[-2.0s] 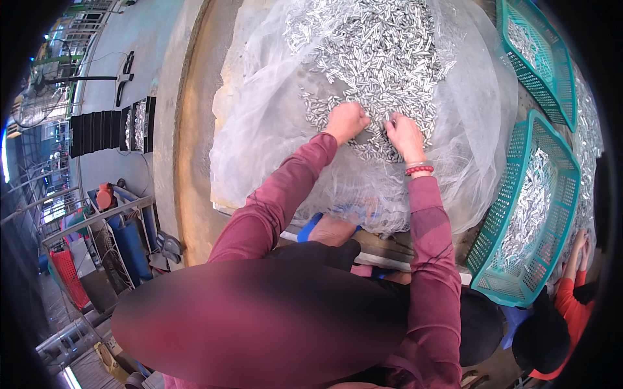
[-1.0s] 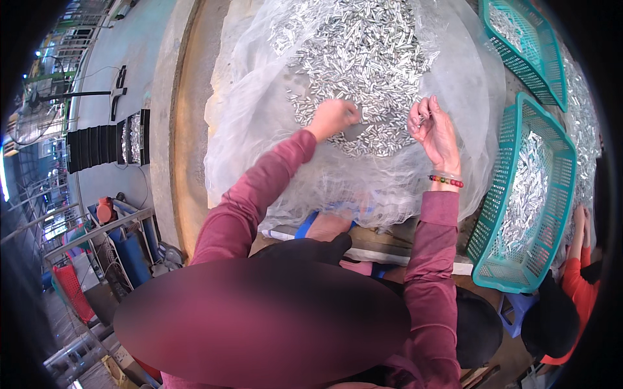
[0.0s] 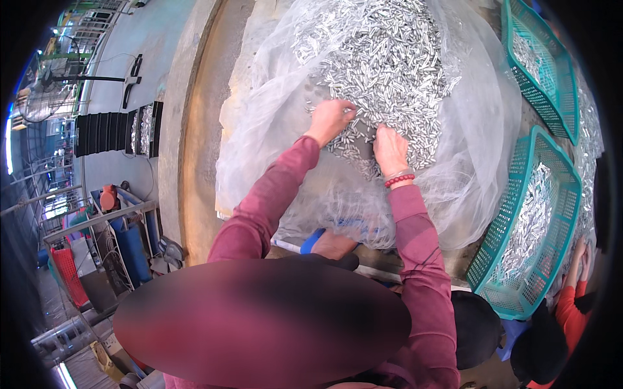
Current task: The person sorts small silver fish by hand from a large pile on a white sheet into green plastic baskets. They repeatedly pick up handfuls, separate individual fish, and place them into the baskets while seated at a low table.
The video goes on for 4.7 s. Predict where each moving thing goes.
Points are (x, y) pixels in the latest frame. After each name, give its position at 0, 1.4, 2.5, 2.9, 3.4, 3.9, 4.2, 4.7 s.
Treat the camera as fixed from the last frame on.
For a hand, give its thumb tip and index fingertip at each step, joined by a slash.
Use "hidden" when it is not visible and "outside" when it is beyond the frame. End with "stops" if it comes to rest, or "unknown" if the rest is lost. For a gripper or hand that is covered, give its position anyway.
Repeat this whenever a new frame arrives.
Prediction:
handful of small silver fish: hidden (422, 134) (397, 135) (445, 151) (431, 139) (414, 139) (405, 140) (445, 153)
left hand: (353, 113)/(351, 109) (339, 103)/(350, 106) (393, 115)/(393, 124) (388, 137)/(391, 135) (375, 138)/(371, 130) (363, 110)/(359, 109) (367, 106)/(366, 113) (392, 138)/(389, 133)
right hand: (379, 136)/(382, 136) (418, 125)/(419, 130) (393, 141)/(396, 138) (449, 139)/(445, 144) (431, 134)/(423, 132) (402, 131)/(405, 133) (403, 137)/(410, 137) (452, 142)/(447, 147)

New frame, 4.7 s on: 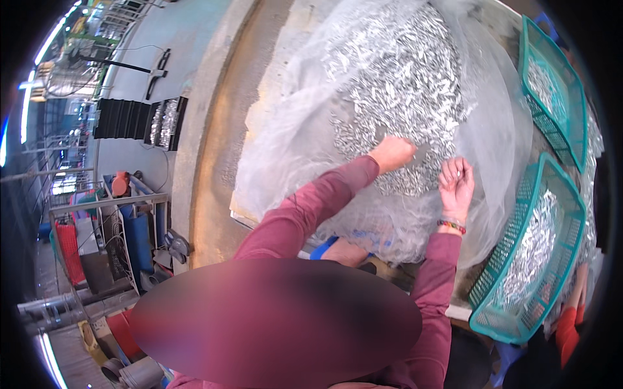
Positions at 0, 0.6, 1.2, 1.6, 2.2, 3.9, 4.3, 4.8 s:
handful of small silver fish: (458, 174) (436, 168) (452, 171) (455, 175) (452, 169) (453, 167) (452, 162) (456, 162)
left hand: (409, 158)/(406, 152) (434, 155)/(436, 144) (407, 153)/(403, 146) (394, 149)/(399, 145) (397, 158)/(393, 153) (405, 127)/(406, 123) (370, 143)/(374, 135) (378, 150)/(373, 141)
right hand: (465, 164)/(460, 169) (445, 152)/(435, 141) (462, 151)/(456, 162) (466, 153)/(453, 150) (459, 149)/(449, 154) (460, 153)/(452, 148) (465, 152)/(456, 147) (463, 144)/(457, 141)

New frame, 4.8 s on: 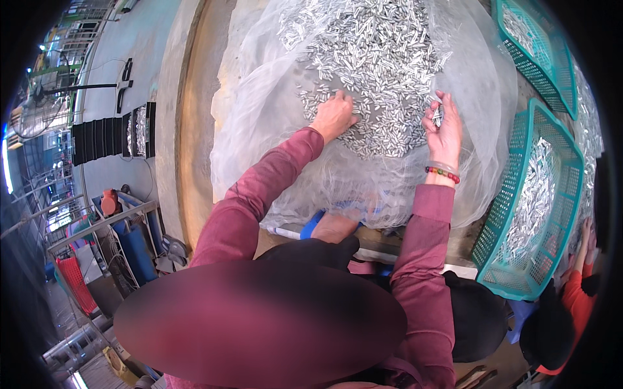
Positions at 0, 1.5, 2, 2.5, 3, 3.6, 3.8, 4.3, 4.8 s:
handful of small silver fish: (438, 116) (450, 120) (438, 114) (428, 109) (452, 118) (421, 111) (415, 110) hidden hidden
small bunch of silver fish: hidden (375, 104) (346, 102) (367, 99) (359, 100) hidden hidden hidden (350, 91)
left hand: (353, 115)/(345, 106) (380, 110)/(380, 102) (349, 97)/(351, 100) (378, 104)/(373, 101) (365, 106)/(362, 102) (373, 113)/(372, 111) (372, 114)/(369, 110) (357, 83)/(361, 83) (362, 99)/(355, 93)
right hand: (442, 95)/(435, 93) (451, 99)/(438, 102) (400, 109)/(398, 102) (419, 100)/(421, 103) (451, 91)/(441, 101) (417, 91)/(409, 95) (408, 95)/(408, 105) (395, 114)/(394, 109) (394, 118)/(394, 111)

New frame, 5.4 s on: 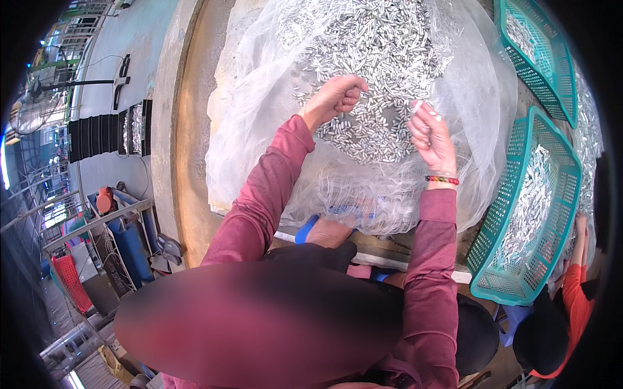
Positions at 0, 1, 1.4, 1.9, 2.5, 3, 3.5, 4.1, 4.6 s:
handful of small silver fish: (428, 117) (418, 99) (414, 103) (410, 108) (404, 114) (426, 118) (415, 121) (401, 138) (556, 224)
small bunch of silver fish: (358, 93) (352, 90) (344, 93) (335, 97) hidden hidden hidden (404, 132) hidden
left hand: (359, 85)/(364, 93) (355, 87)/(355, 92) (389, 92)/(392, 85) (344, 87)/(343, 97) (369, 110)/(365, 102) (362, 106)/(351, 100) (345, 102)/(339, 101) (401, 139)/(411, 125) (374, 71)/(385, 63)
right hand: (419, 112)/(416, 112) (412, 96)/(415, 90) (382, 115)/(392, 120) (393, 109)/(400, 113) (389, 110)/(397, 115) (442, 94)/(423, 102) (427, 112)/(416, 100) (417, 122)/(405, 109) (568, 228)/(569, 209)

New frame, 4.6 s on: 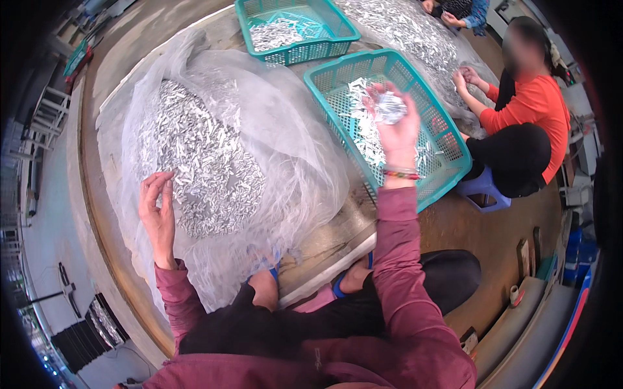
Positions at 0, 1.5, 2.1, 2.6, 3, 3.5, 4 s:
left hand: (170, 181)/(171, 172) (199, 190)/(197, 190) (220, 207)/(217, 203) (200, 193)/(199, 192) (205, 210)/(204, 205) (230, 211)/(225, 211) (192, 205)/(197, 200)
right hand: (401, 95)/(383, 86) (210, 123)/(218, 105) (228, 197)/(220, 179) (225, 176)/(221, 169) (233, 183)/(230, 180) (261, 181)/(249, 166) (239, 194)/(234, 169)

